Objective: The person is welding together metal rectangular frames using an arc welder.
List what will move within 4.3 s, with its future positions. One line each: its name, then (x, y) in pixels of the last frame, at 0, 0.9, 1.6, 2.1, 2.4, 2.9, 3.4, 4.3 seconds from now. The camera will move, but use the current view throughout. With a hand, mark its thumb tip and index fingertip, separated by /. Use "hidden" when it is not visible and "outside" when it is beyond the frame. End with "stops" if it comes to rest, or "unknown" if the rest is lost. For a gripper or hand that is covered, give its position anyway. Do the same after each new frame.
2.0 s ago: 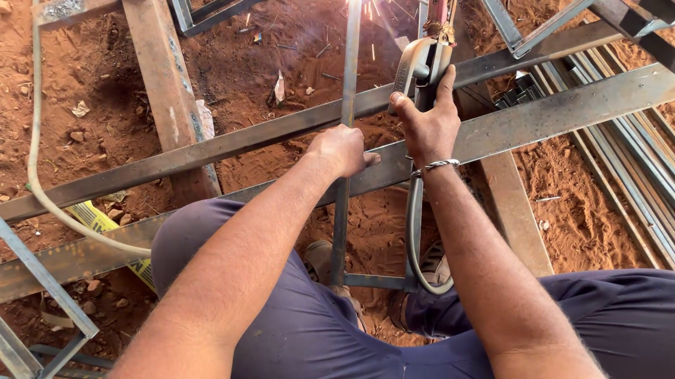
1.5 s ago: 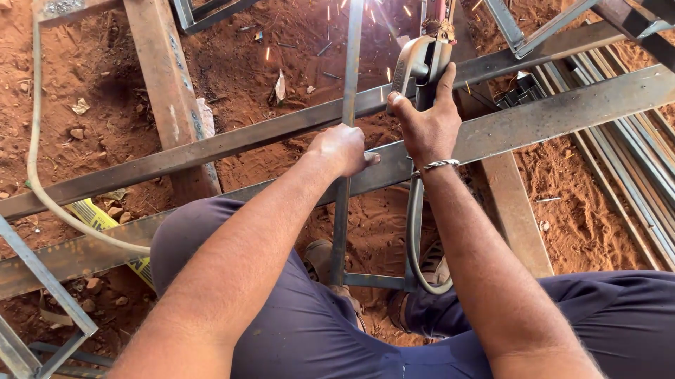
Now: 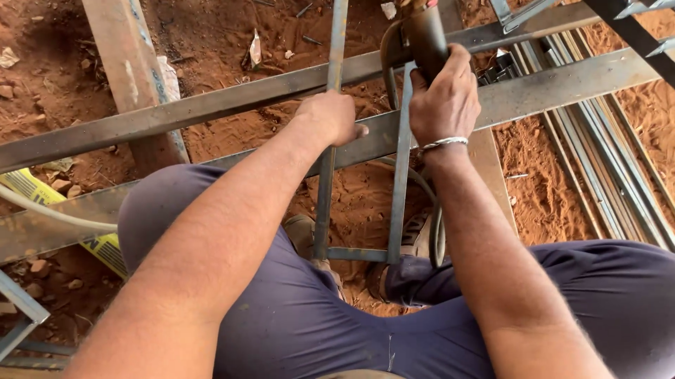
welding electrode holder with cable: (424, 37) (409, 44) (385, 56) (370, 60) (370, 55) (367, 54) (367, 53) (486, 46)
left hand: (367, 136)/(334, 130) (369, 135)/(338, 127) (370, 133)/(337, 127) (369, 129)/(337, 128) (368, 128)/(338, 127) (366, 128)/(338, 124) (366, 128)/(340, 121) (427, 107)/(414, 103)
right hand: (420, 75)/(453, 50) (407, 68)/(432, 17) (388, 56)/(407, 59) (378, 49)/(397, 52) (377, 50)/(395, 52) (373, 49)/(392, 48) (373, 49)/(389, 49) (474, 44)/(499, 7)

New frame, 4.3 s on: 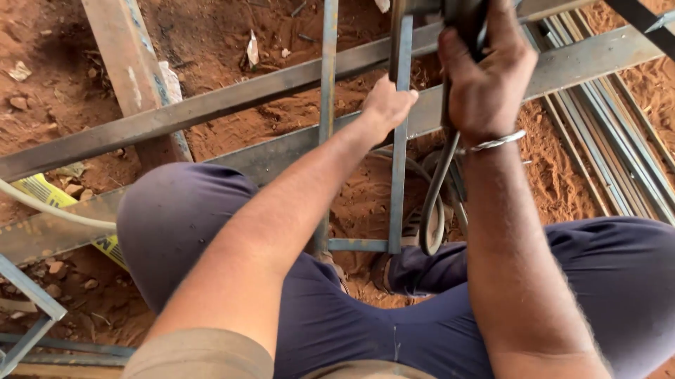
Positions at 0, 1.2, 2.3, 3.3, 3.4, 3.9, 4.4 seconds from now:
rectangular steel frame: (365, 103) (313, 80) (323, 106) (326, 110) stops
welding electrode holder with cable: (462, 23) (446, 19) (342, 41) (339, 42) stops
left hand: (415, 93)/(403, 90) (289, 45)/(280, 39) (289, 129)/(278, 118) (297, 129)/(288, 119) (297, 131)/(288, 120) (303, 135)/(288, 119) (305, 135)/(287, 120)
right hand: (451, 22)/outside (441, 8)/outside (337, 58)/(348, 25) (329, 62)/(347, 21) stops

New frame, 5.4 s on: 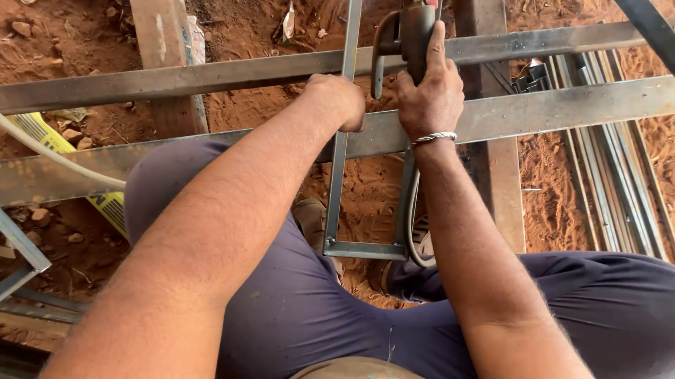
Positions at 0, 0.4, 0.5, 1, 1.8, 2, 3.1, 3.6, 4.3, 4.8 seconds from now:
rectangular steel frame: (381, 105) (378, 107) (377, 109) (378, 111) (378, 109) (379, 109) (394, 112) (402, 115) (413, 118) (420, 126)
welding electrode holder with cable: (418, 40) (418, 36) (417, 36) (417, 34) (418, 32) (421, 31) hidden outside outside outside
left hand: (355, 130)/(341, 111) (355, 129)/(343, 112) (356, 130)/(343, 114) (358, 131)/(343, 115) (360, 131)/(344, 112) (360, 134)/(339, 113) (347, 110)/(335, 102) unknown
right hand: (406, 76)/(447, 19) (409, 73)/(445, 18) (409, 72)/(443, 17) (409, 68)/(443, 15) stops

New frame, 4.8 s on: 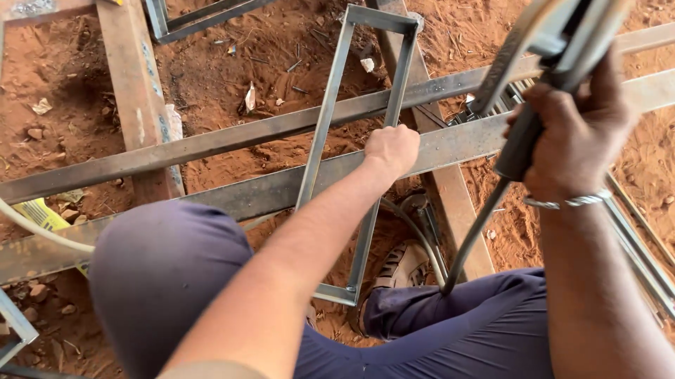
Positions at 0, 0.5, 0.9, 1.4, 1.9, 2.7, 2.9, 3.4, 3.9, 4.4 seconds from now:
rectangular steel frame: (356, 147) (342, 133) (346, 135) (345, 138) stops
welding electrode holder with cable: (559, 68) (388, 73) (382, 67) (380, 72) (377, 75) (381, 71) (378, 74) (388, 80) stops
left hand: (401, 144)/(402, 148) (318, 157)/(312, 145) (327, 161)/(316, 147) (323, 162)/(312, 151) (323, 163)/(314, 149) (323, 163)/(312, 149) (324, 162)/(313, 145) (323, 160)/(308, 151) stops
right hand: (541, 92)/(588, 28) (374, 99)/(387, 71) (369, 95)/(383, 64) (368, 100)/(391, 68) (365, 98)/(383, 65) (369, 98)/(396, 58) (367, 102)/(403, 59) (375, 112)/(410, 69) stops

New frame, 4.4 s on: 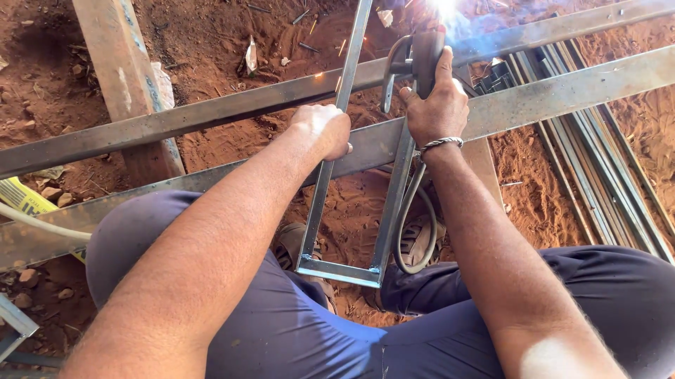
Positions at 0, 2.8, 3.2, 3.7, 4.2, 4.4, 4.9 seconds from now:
rectangular steel frame: (372, 130) (374, 116) (397, 134) (395, 126) (383, 127) stops
welding electrode holder with cable: (426, 58) hidden outside (500, 52) (464, 47) stops
left hand: (348, 151)/(330, 139) (407, 77)/(386, 64) (436, 159)/(418, 141) (384, 174)/(365, 148) (342, 159)/(347, 100) (342, 157)/(350, 104) (334, 156)/(350, 105)

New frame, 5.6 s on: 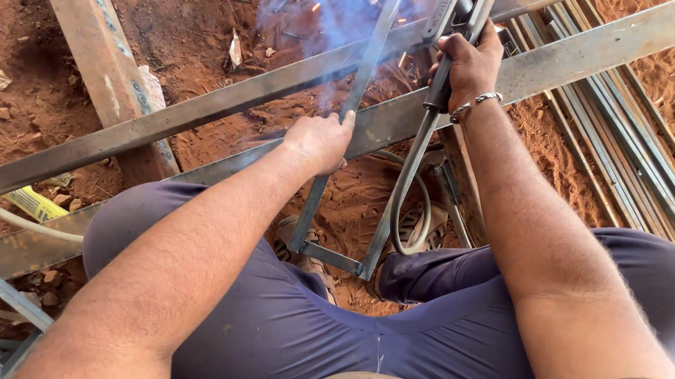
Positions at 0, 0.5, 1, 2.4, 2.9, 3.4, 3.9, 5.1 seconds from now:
rectangular steel frame: (384, 131) (385, 129) (384, 129) (383, 124) (382, 125) (381, 124) (381, 122) (389, 115)
welding electrode holder with cable: (463, 32) (465, 30) (462, 27) (428, 17) (426, 13) (425, 13) (424, 12) (593, 14)
left hand: (339, 164)/(347, 109) (341, 162)/(349, 107) (342, 163)/(348, 109) (340, 162)/(343, 109) (341, 162)/(343, 108) (340, 161)/(343, 109) (340, 161)/(343, 108) (361, 118)/(340, 109)
right hand: (446, 41)/(461, 19) (449, 41)/(462, 20) (447, 38)/(458, 19) (412, 40)/outside (408, 29)/outside (406, 28)/outside (405, 26)/outside outside

